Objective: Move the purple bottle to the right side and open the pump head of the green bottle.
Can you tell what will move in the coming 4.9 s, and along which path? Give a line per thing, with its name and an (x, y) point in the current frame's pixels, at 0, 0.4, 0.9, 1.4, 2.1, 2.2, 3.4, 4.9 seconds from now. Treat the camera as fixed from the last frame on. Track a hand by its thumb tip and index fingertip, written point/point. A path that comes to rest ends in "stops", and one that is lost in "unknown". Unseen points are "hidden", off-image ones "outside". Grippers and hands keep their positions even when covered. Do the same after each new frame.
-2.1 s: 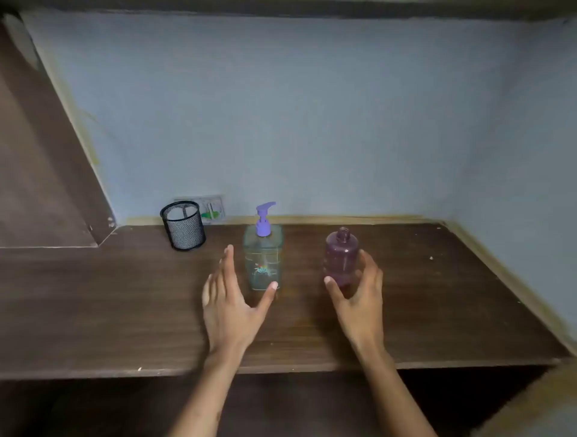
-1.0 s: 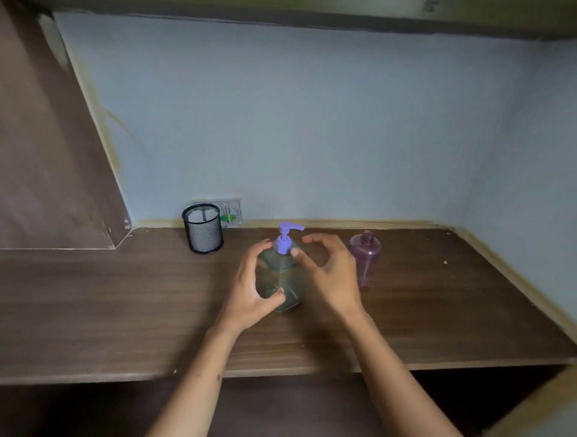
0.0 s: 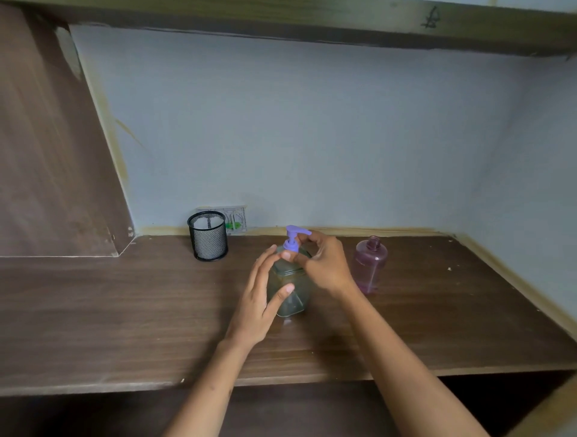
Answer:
purple pump head with tube: (292, 240) (293, 241) (293, 241) (294, 240) (295, 239) (294, 238) (295, 240) (294, 225)
right hand: (283, 253)/(288, 243) (288, 260)/(290, 233) (291, 250)/(314, 215) (287, 251)/(304, 217) (279, 245)/(312, 218) (284, 249)/(312, 220) (275, 244)/(309, 215) (298, 241)/(298, 207)

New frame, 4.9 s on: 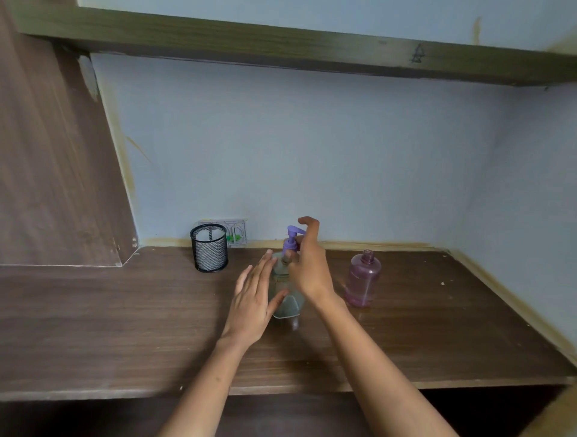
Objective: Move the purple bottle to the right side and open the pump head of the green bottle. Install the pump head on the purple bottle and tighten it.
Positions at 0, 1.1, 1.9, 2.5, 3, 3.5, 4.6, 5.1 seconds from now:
purple round bottle: (362, 279) (362, 279) (369, 279) (359, 293) (354, 298) (353, 297) stops
purple pump head with tube: (291, 240) (347, 181) (424, 195) (401, 206) (361, 250) (357, 260) (354, 258) (354, 256)
left hand: (286, 285)/(273, 258) (310, 277)/(297, 239) (378, 283)/(353, 250) (370, 295)/(344, 261) (357, 304)/(337, 266) (354, 303)/(332, 267) stops
right hand: (295, 255)/(296, 222) (348, 196)/(363, 163) (420, 208)/(447, 179) (397, 218)/(422, 188) (362, 258)/(374, 226) (357, 269)/(370, 235) (347, 270)/(368, 238) (353, 267)/(368, 232)

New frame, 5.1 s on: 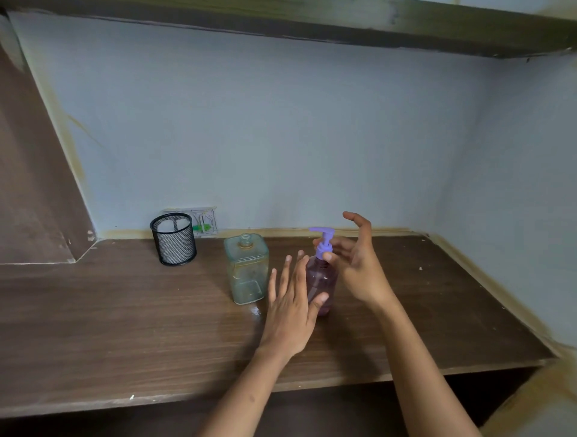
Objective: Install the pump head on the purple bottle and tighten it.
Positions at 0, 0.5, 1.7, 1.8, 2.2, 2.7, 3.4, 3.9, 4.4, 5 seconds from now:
right hand: (324, 255)/(340, 217) (317, 256)/(345, 227) (310, 257)/(343, 220) (320, 259)/(346, 220) (319, 260)/(339, 222) (324, 260)/(340, 222) (309, 260)/(340, 227) (311, 259)/(339, 225) (317, 264)/(342, 230) (323, 260)/(336, 232)

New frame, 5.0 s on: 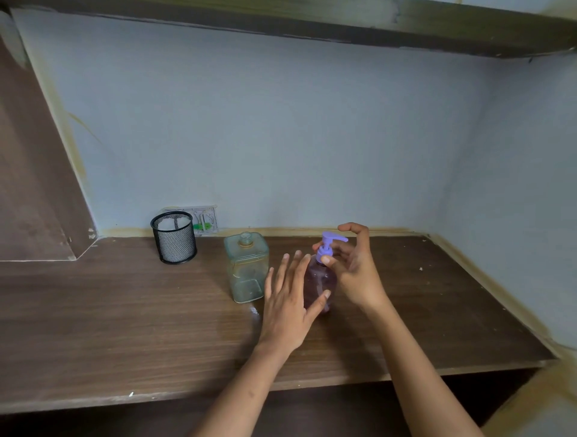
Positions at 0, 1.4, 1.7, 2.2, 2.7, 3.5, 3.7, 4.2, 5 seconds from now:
purple round bottle: (320, 284) (323, 287) (325, 291) (374, 297) stops
purple pump head with tube: (325, 247) (328, 250) (331, 252) (382, 255) stops
left hand: (326, 289)/(304, 254) (326, 289)/(310, 257) (324, 291)/(309, 256) (325, 294)/(317, 265) (324, 295)/(319, 269) (297, 295)/(287, 270) (298, 298)/(290, 274) (301, 297)/(291, 271) (301, 299)/(296, 276)
right hand: (323, 259)/(336, 231) (324, 261)/(350, 247) (321, 263)/(349, 246) (358, 256)/(388, 238) (360, 267)/(382, 239) (354, 265)/(378, 244) (353, 268)/(382, 244) (351, 268)/(382, 247) (360, 261)/(386, 243)

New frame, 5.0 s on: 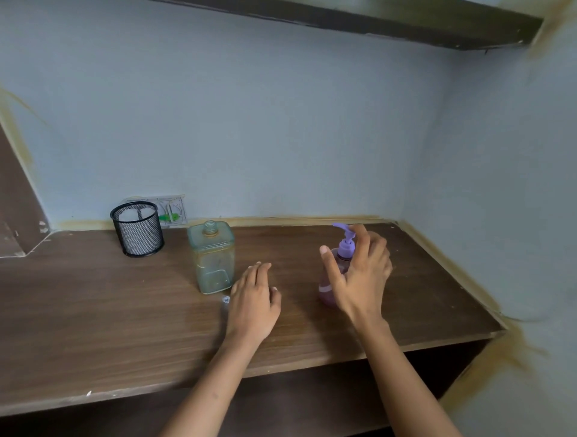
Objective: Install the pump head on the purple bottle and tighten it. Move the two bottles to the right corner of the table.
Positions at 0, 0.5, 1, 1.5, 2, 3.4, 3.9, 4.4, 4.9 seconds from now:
green square bottle: (213, 258) (213, 258) (213, 258) (213, 258) (213, 258) (213, 258) (284, 231) (423, 250) (444, 252)
purple round bottle: (336, 277) (338, 275) (341, 276) (363, 254) (395, 219) stops
purple pump head with tube: (347, 241) (347, 243) (347, 241) (369, 221) (405, 192) stops
left hand: (272, 287)/(267, 264) (273, 288)/(269, 265) (277, 287)/(277, 265) (342, 262)/(340, 242) (385, 212)/(396, 225) (231, 261)/(193, 240) (278, 244)/(266, 227) (411, 232)/(411, 236) (437, 237)/(435, 240)
right hand: (328, 246)/(353, 228) (323, 266)/(359, 230) (322, 282)/(352, 253) (344, 258)/(372, 233) (383, 218)/(406, 204) (267, 247)/(266, 237) (291, 244)/(298, 224) (404, 255)/(440, 238) (431, 257)/(473, 246)

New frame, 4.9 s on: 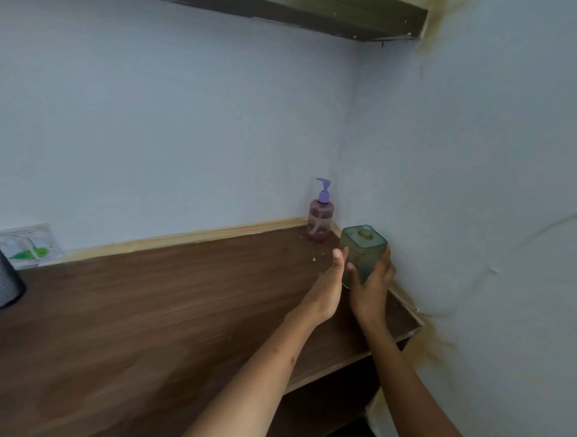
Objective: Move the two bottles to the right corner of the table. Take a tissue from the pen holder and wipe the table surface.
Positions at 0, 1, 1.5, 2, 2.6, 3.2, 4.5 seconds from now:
green square bottle: (362, 255) (344, 264) (344, 264) (344, 264) (344, 264) (344, 264) hidden
white tissue: outside outside outside outside outside (11, 223) outside
left hand: (344, 250)/(351, 246) (73, 304)/(79, 279) (5, 315)/outside (9, 312)/(2, 289) (9, 310)/(5, 289) (5, 312)/outside (4, 307)/outside
right hand: (349, 263)/(387, 246) (167, 271)/(155, 249) outside outside outside outside/(7, 192) outside

